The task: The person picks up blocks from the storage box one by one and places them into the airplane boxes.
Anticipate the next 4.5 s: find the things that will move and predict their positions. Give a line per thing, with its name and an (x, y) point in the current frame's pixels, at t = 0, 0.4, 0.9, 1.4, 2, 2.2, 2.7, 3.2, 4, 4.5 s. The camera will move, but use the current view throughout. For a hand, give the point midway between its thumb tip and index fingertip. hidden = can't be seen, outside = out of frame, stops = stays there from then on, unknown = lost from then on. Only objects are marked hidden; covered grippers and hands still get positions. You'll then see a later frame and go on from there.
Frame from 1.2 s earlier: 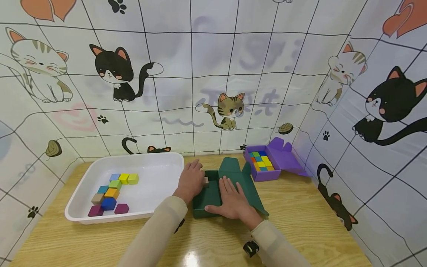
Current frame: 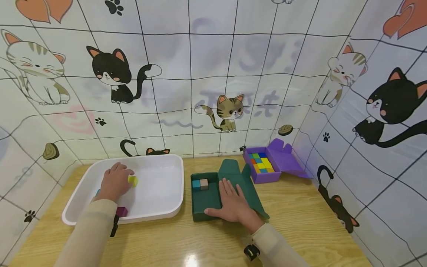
lime-yellow cube: (133, 180) (133, 181) (133, 182) (138, 179) (158, 172) (165, 171) (185, 170) (210, 176) (213, 182) (214, 183)
left hand: (134, 179) (132, 180) (131, 182) (138, 182) (158, 175) (166, 173) (186, 172) (211, 177) (213, 182) (214, 181)

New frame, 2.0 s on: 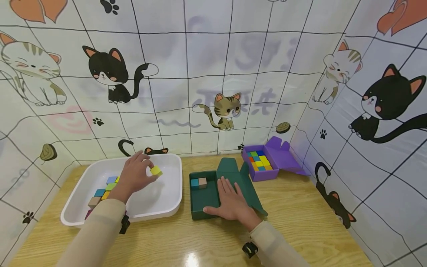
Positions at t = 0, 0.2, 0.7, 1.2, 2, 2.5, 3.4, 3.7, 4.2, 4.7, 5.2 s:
lime-yellow cube: (156, 171) (163, 170) (183, 169) (208, 174) (212, 181) stops
left hand: (156, 174) (164, 172) (184, 171) (209, 176) (212, 180) (212, 180) (212, 180) (213, 179) (172, 169) (125, 180) (125, 182)

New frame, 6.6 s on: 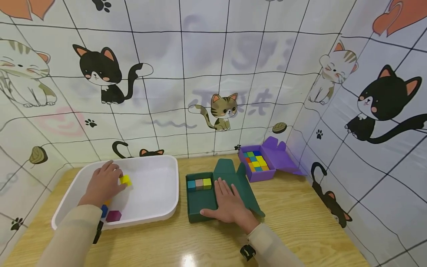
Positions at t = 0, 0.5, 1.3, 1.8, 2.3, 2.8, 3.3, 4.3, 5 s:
bright yellow cube: (125, 180) (144, 177) (186, 179) (193, 190) (193, 193) stops
left hand: (125, 184) (144, 181) (187, 180) (194, 191) (193, 192) (193, 189) (193, 187) (126, 199) (114, 217)

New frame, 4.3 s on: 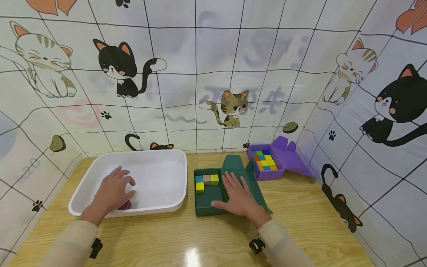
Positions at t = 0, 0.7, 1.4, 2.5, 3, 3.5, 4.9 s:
dark magenta cube: (125, 205) (125, 205) (126, 200) (159, 181) (192, 176) (207, 180) (208, 187)
left hand: (137, 190) (125, 206) (127, 203) (160, 184) (192, 177) (208, 180) (209, 188)

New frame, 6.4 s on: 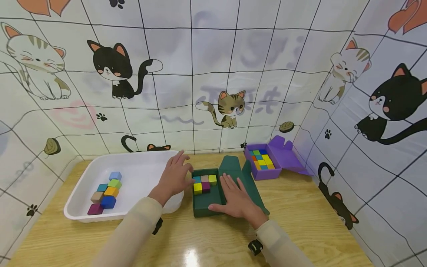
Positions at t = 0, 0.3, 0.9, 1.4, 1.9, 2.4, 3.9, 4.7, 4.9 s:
dark blue cube: (108, 202) (108, 202) (108, 202) (108, 202) (108, 202) (109, 201) (194, 174) (214, 181) (215, 183)
left hand: (194, 178) (168, 177) (121, 189) (112, 199) (109, 203) (108, 204) (195, 176) (215, 183) (216, 184)

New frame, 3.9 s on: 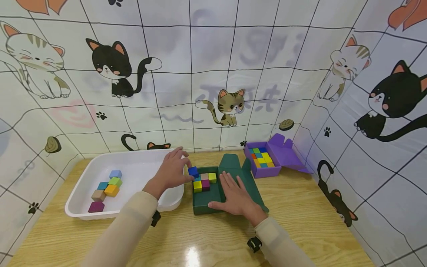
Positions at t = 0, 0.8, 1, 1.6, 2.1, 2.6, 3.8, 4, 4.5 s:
dark blue cube: (193, 172) (214, 179) (214, 181) (213, 184) stops
left hand: (194, 175) (215, 181) (215, 183) (214, 184) (213, 183) (196, 173) (115, 184) (113, 188) (112, 193)

